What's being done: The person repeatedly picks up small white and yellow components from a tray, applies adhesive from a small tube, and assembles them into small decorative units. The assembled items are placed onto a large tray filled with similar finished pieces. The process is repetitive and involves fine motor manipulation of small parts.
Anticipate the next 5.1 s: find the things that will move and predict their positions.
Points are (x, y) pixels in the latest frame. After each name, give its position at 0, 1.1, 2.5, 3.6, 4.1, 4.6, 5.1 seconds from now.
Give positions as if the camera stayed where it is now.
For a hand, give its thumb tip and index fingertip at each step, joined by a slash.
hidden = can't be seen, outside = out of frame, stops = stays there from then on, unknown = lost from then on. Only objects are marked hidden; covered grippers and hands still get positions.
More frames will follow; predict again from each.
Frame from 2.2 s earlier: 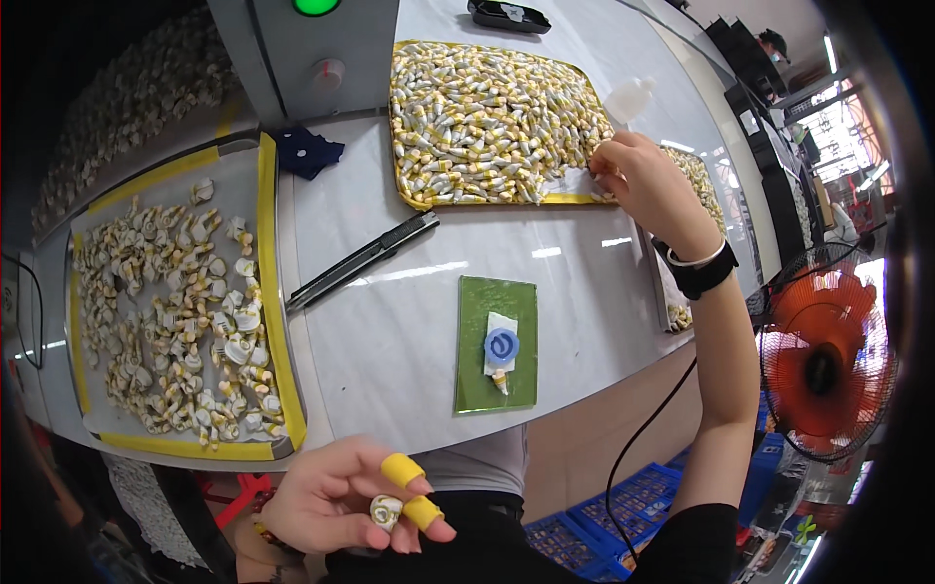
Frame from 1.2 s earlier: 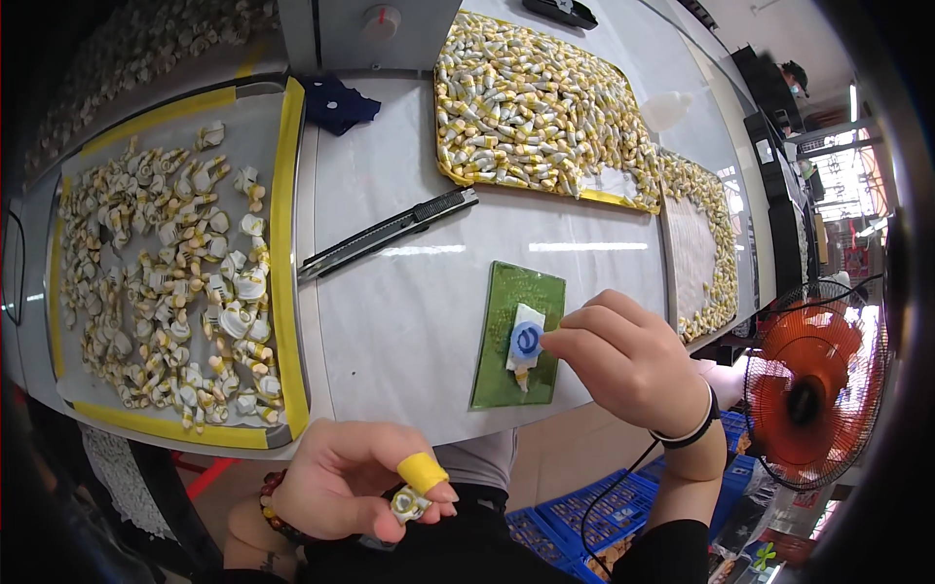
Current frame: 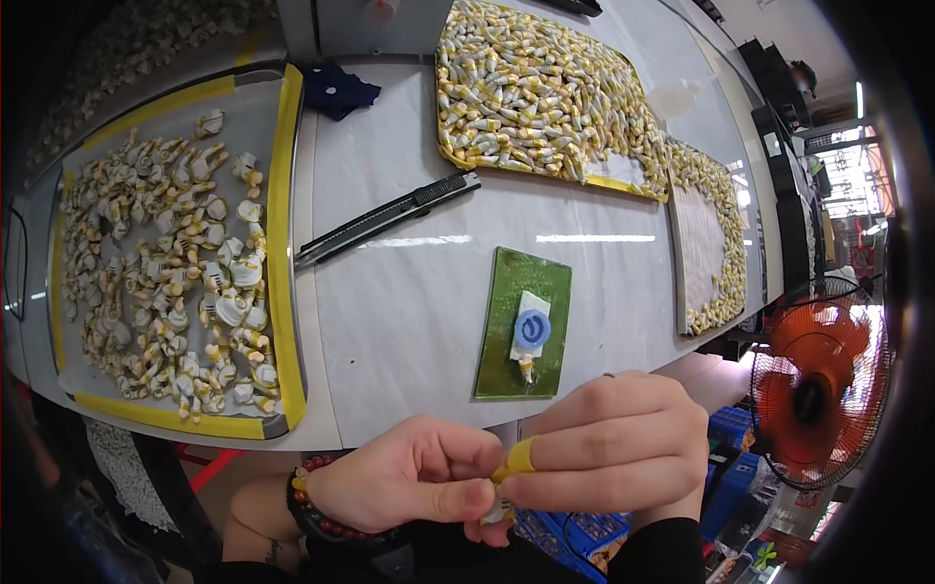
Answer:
white and yellow figurine body: (495, 508) (479, 496) (427, 507) (446, 504) (468, 514) (470, 514) (462, 492)
small white and yellow figurine limb: hidden (508, 512) (443, 528) (472, 524) (498, 529) (500, 523) (471, 520)
small white and yellow figurine limb: hidden hidden (609, 343) (535, 342) (498, 502) (491, 498) (489, 509)
left hand: (479, 489)/(514, 501) (488, 522)/(486, 470) (420, 547)/(451, 484) (452, 558)/(454, 486) (478, 533)/(483, 487) (484, 522)/(476, 489) (477, 510)/(469, 464)
right hand: (539, 490)/(523, 484) (547, 505)/(531, 508) (621, 343)/(615, 332) (563, 368)/(553, 348) (506, 498)/(526, 498) (493, 497)/(521, 492) (509, 503)/(522, 489)

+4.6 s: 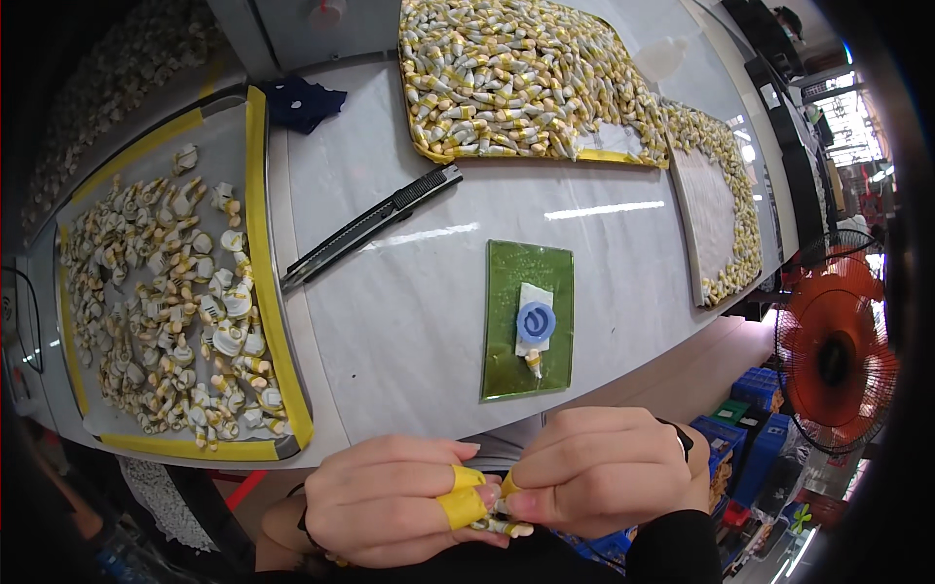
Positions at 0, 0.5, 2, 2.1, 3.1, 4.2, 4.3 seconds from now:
white and yellow figurine body: (484, 521) (476, 498) hidden hidden hidden hidden hidden
small white and yellow figurine limb: (514, 529) (486, 526) hidden hidden hidden hidden hidden
left hand: (500, 526)/(486, 496) (493, 514)/(479, 471) (125, 119)/(135, 90) (128, 120)/(139, 89) (129, 121)/(138, 98) outside outside
right hand: (505, 503)/(532, 498) (522, 508)/(532, 497) (588, 460)/(601, 444) (593, 453)/(605, 438) (615, 428)/(625, 418) (629, 149)/(626, 145) (634, 151)/(631, 146)

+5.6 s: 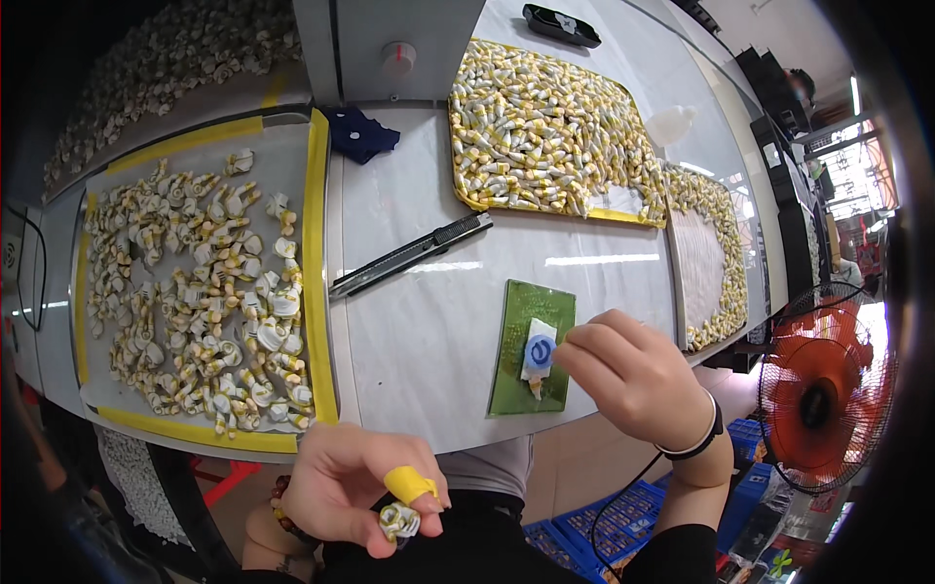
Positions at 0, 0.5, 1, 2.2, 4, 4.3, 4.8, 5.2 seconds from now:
white and yellow figurine body: (397, 521) (479, 490) (506, 504) (502, 508) (436, 512) (448, 505) (484, 511) (490, 514)
small white and yellow figurine limb: (554, 349) (551, 455) hidden hidden (447, 535) (470, 525) (512, 520) (516, 519)
small white and yellow figurine limb: hidden hidden hidden hidden (543, 357) (553, 380) (510, 495) (509, 500)
left hand: (375, 558)/(424, 501) (452, 488)/(496, 474) (488, 487)/(517, 500) (511, 538)/(500, 482) (426, 554)/(449, 484) (467, 545)/(451, 481) (495, 529)/(499, 485) (504, 524)/(494, 493)
right hand: (579, 375)/(573, 353) (573, 444)/(571, 429) (540, 481)/(529, 481) (575, 508)/(555, 499) (574, 376)/(566, 356) (575, 387)/(575, 373) (516, 487)/(533, 486) (515, 492)/(535, 491)

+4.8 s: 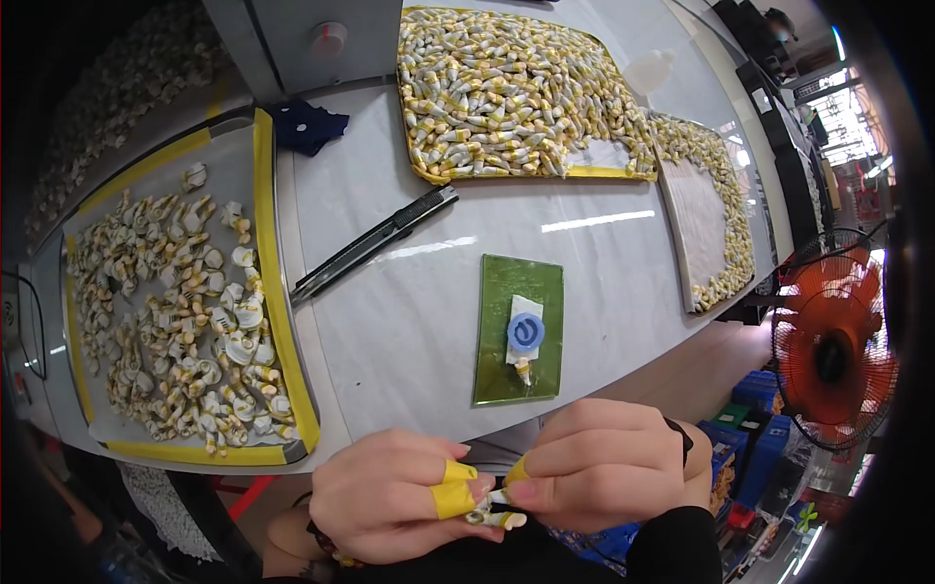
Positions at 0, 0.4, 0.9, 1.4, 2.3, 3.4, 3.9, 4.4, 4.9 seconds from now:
white and yellow figurine body: hidden hidden hidden hidden hidden hidden (388, 543) (399, 538) (464, 516)
small white and yellow figurine limb: (508, 520) (511, 521) (475, 520) (485, 511) hidden hidden hidden hidden hidden
small white and yellow figurine limb: (501, 496) (500, 502) (495, 513) (500, 527) hidden hidden hidden hidden hidden
small white and yellow figurine limb: hidden hidden hidden hidden hidden hidden (552, 324) (531, 338) (555, 455)
left hand: (493, 529)/(489, 486) (502, 524)/(482, 497) (500, 525)/(478, 472) (484, 524)/(492, 495) (121, 150)/(114, 122) (355, 574)/(371, 551) (360, 570)/(428, 536) (378, 559)/(430, 530) (442, 529)/(486, 497)
right hand: (509, 486)/(525, 486) (507, 492)/(528, 492) (514, 514)/(526, 503) (502, 521)/(498, 506) (624, 437)/(640, 419) (635, 155)/(623, 144) (583, 330)/(567, 316) (563, 357)/(552, 338) (572, 438)/(571, 430)

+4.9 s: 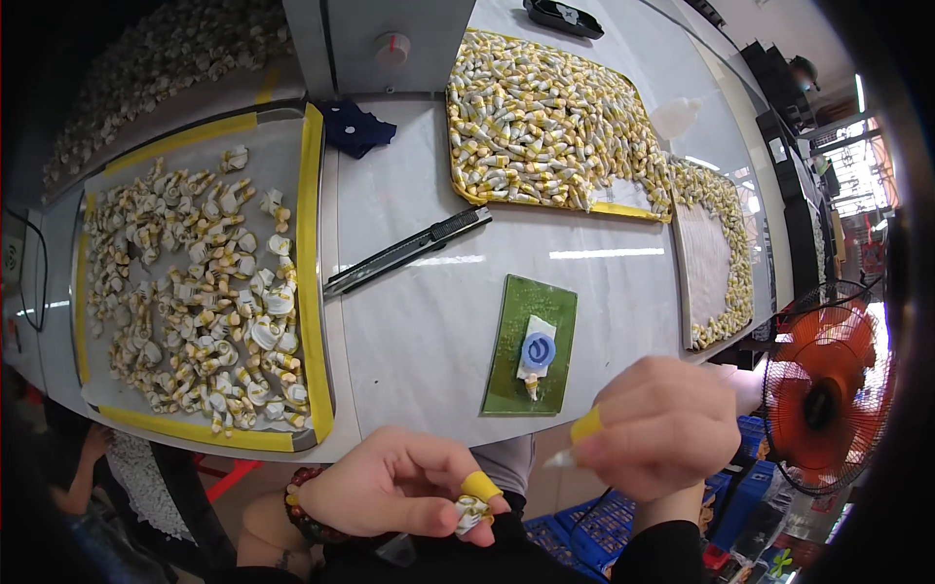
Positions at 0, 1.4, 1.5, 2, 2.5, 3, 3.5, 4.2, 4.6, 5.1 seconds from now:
white and yellow figurine body: (469, 514) (500, 497) (487, 496) (450, 496) (459, 501) (462, 509) (451, 501) (480, 511) (491, 516) (492, 499)
small white and yellow figurine limb: (561, 460) (524, 507) (515, 506) (471, 515) (480, 519) (484, 527) (472, 517) (508, 523) (519, 526) (517, 513)
small white and yellow figurine limb: hidden hidden hidden hidden hidden (567, 359) (547, 356) (514, 496) (513, 503) (518, 490)
left hand: (452, 521)/(488, 499) (511, 522)/(509, 469) (497, 520)/(500, 471) (472, 519)/(449, 464) (473, 535)/(470, 475) (468, 540)/(478, 485) (456, 531)/(464, 474) (496, 522)/(475, 492) (504, 525)/(501, 494) (501, 503)/(497, 461)
right hand: (576, 447)/(580, 436) (552, 501)/(544, 499) (545, 499)/(538, 495) (743, 293)/(744, 283) (734, 295)/(738, 288) (593, 370)/(590, 356) (581, 378)/(563, 363) (518, 486)/(544, 496) (511, 496)/(545, 497) (517, 490)/(543, 490)

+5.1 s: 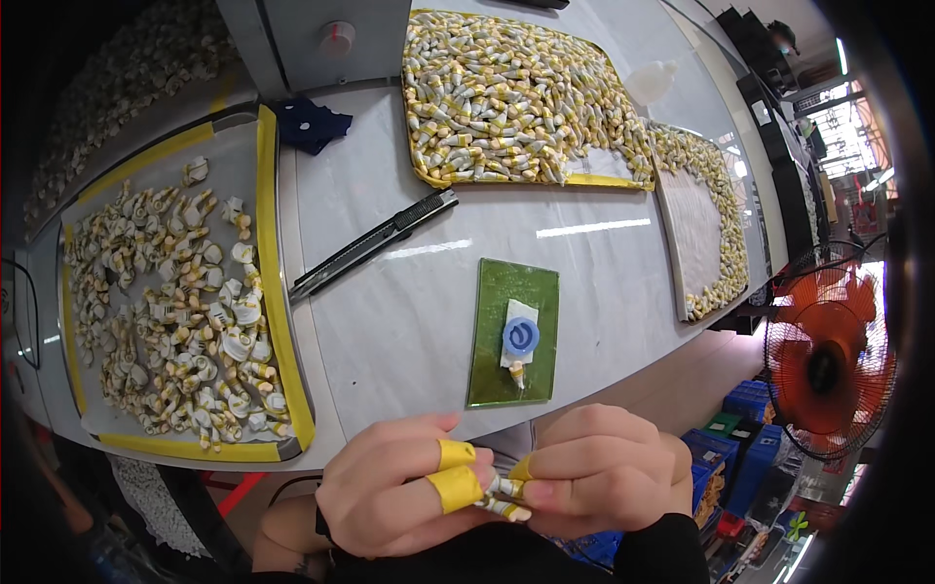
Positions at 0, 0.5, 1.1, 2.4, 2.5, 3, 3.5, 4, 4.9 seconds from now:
white and yellow figurine body: (484, 498) (491, 502) (156, 395) hidden hidden hidden hidden hidden hidden
white and yellow figurine body: hidden hidden hidden hidden hidden hidden (369, 571) (392, 558) (413, 494)
small white and yellow figurine limb: (510, 511) (494, 508) (168, 410) hidden hidden hidden hidden hidden hidden
small white and yellow figurine limb: (508, 488) (508, 520) (173, 400) hidden hidden hidden hidden hidden hidden
small white and yellow figurine limb: hidden hidden hidden hidden hidden hidden hidden (598, 273) (533, 340)
left hand: (495, 500)/(482, 460) (493, 520)/(498, 485) (184, 426)/(159, 378) (127, 132)/(112, 123) (126, 131)/(112, 122) outside/(155, 550) outside/(394, 556) outside/(412, 537) (366, 512)/(445, 473)
right hand: (510, 487)/(534, 489) (513, 515)/(508, 502) (550, 507)/(579, 472) (644, 422)/(656, 410) (645, 421)/(658, 410) (693, 213)/(696, 194) (623, 163)/(629, 155) (619, 264)/(607, 257) (562, 366)/(555, 345)

